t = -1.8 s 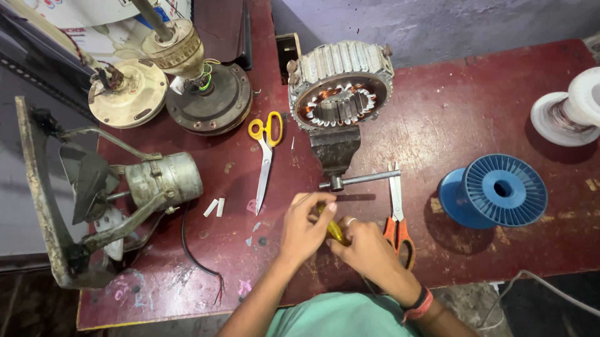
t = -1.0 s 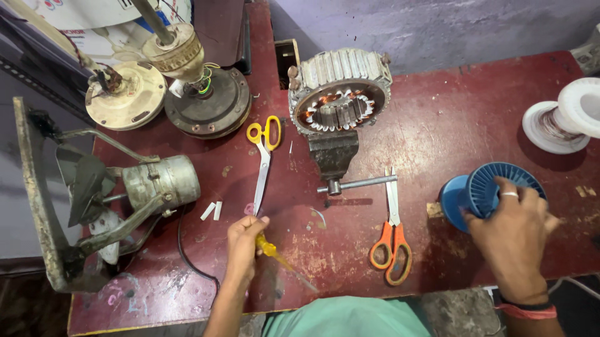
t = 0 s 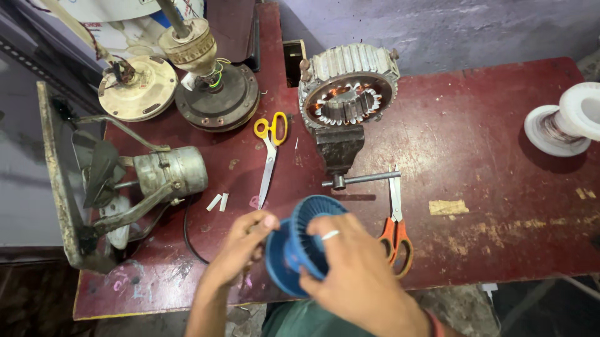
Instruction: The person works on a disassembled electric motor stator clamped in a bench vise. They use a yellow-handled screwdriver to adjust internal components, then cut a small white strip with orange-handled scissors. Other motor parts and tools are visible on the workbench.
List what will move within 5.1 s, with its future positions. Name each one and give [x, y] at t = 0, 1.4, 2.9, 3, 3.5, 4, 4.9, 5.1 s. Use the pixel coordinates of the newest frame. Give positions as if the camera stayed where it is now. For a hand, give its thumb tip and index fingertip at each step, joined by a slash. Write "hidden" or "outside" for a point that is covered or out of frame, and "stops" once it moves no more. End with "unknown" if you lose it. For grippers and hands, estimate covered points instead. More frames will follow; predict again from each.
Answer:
yellow-handled screwdriver: [247, 264] [160, 218] [332, 217] [353, 208] [359, 199] [290, 190] [250, 172] [223, 195]
blue plastic wire spool: [305, 248] [224, 241] [264, 253] stops
orange-handled scissors: [397, 224] [397, 224] [439, 198] [431, 200] [436, 201] [454, 205] [479, 191] [471, 184]
left hand: [273, 224]/[279, 233] [176, 208]/[195, 205] [374, 214]/[348, 214] [394, 209]/[365, 217] [372, 199]/[360, 202] [309, 183]/[298, 184] [264, 168]/[255, 168] [277, 169]/[265, 159]
right hand: [303, 272]/[313, 230] [419, 188]/[421, 182] [487, 190]/[475, 188] [480, 195]/[466, 194] [489, 195]/[478, 198] [504, 202]/[495, 201] [520, 209]/[512, 208] [503, 205]/[498, 205]

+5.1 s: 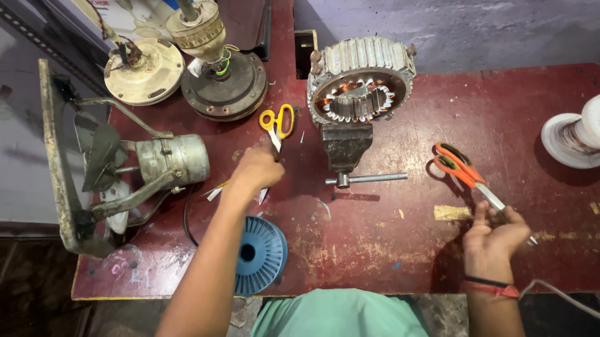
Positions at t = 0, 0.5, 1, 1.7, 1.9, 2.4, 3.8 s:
yellow-handled screwdriver: [225, 184] [240, 173] [235, 166] stops
orange-handled scissors: [479, 186] [468, 178] [468, 184] stops
left hand: [281, 160]/[269, 149] [284, 155]/[279, 143] [288, 47]/[297, 54] [327, 46]/[344, 48] [327, 50]/[344, 49] [332, 52]/[350, 61] [328, 54]/[340, 69]
right hand: [510, 209]/[506, 209] [469, 187]/[470, 186] [369, 125]/[381, 119] [370, 118]/[375, 120] [371, 117]/[375, 122] [379, 117]/[379, 126] [370, 117]/[378, 78]

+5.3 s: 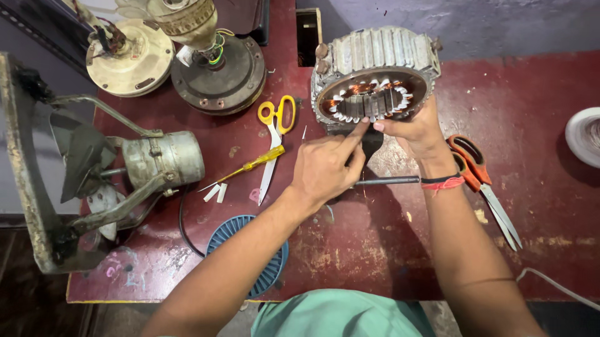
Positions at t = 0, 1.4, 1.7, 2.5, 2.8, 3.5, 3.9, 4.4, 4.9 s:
left hand: [358, 146]/[368, 118] [353, 151]/[366, 122] [352, 149]/[363, 123] [346, 148]/[363, 109] [349, 148]/[369, 109] [345, 143]/[362, 113] [348, 151]/[365, 109] [355, 153]/[362, 103] [359, 152]/[362, 94]
right hand: [377, 128]/[386, 81] [368, 184]/[367, 174] [382, 126]/[384, 117] [389, 106]/[393, 101] [384, 105]/[389, 102] [389, 126]/[396, 122] [387, 124]/[392, 121] [378, 149]/[390, 138] [383, 135]/[386, 137]

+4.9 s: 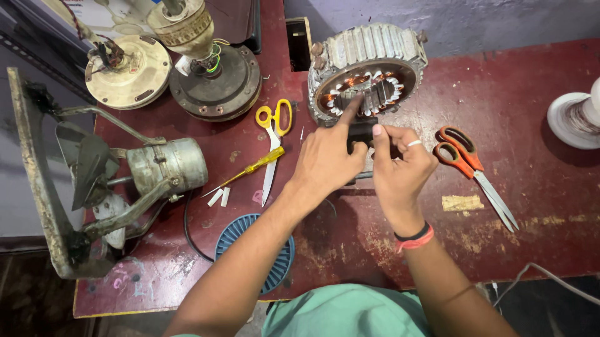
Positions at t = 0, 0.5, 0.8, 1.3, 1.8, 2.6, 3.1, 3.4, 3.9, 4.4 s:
left hand: [357, 145]/[356, 91] [366, 136]/[347, 87] [360, 137]/[351, 87] [362, 128]/[358, 87] [368, 126]/[355, 86] [373, 120]/[353, 100] [386, 125]/[381, 142] [391, 134]/[381, 150] [391, 139]/[385, 153] [385, 136]/[383, 152]
right hand: [378, 128]/[381, 130] [382, 123]/[381, 123] [379, 119]/[381, 127] [373, 118]/[371, 126] [397, 113]/[428, 88] [413, 89]/[385, 68] [405, 95]/[380, 72] [392, 103]/[381, 73] [390, 109]/[384, 72] [387, 115]/[383, 75]

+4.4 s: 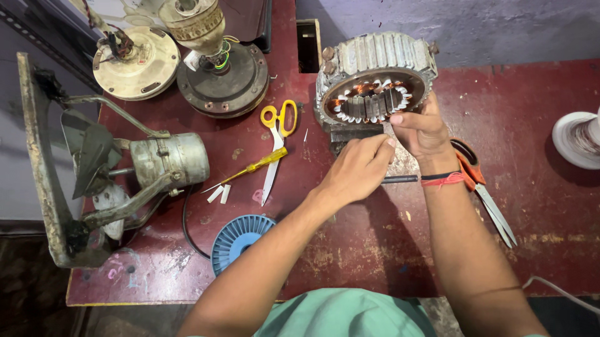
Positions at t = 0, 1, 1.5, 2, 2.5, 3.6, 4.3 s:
left hand: [390, 141]/[387, 156] [396, 162]/[388, 176] [397, 164]/[388, 178] [394, 163]/[385, 178] [396, 166]/[386, 179] [375, 150]/[375, 98] [379, 150]/[385, 99]
right hand: [394, 120]/[392, 80] [378, 126]/[384, 81] [379, 128]/[382, 82] [379, 124]/[385, 82] [369, 129]/[378, 89] [392, 137]/[418, 118] [397, 162]/[401, 159]

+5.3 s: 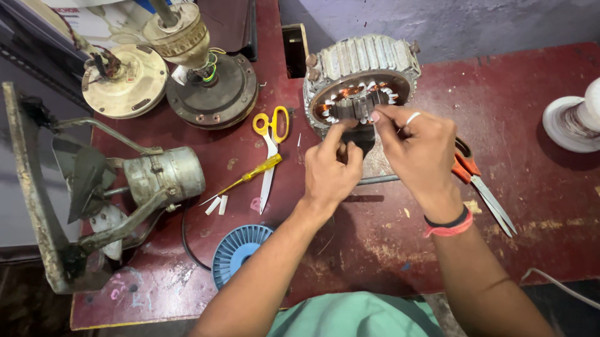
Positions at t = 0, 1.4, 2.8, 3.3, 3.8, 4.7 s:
left hand: [352, 143]/[355, 121] [361, 134]/[357, 104] [364, 123]/[355, 105] [372, 128]/[358, 99] [366, 134]/[359, 105] [366, 126]/[348, 100]
right hand: [378, 113]/[380, 106] [383, 123]/[389, 128] [381, 139]/[379, 138] [386, 127]/[421, 64] [371, 125]/[377, 84] [376, 130]/[380, 85]

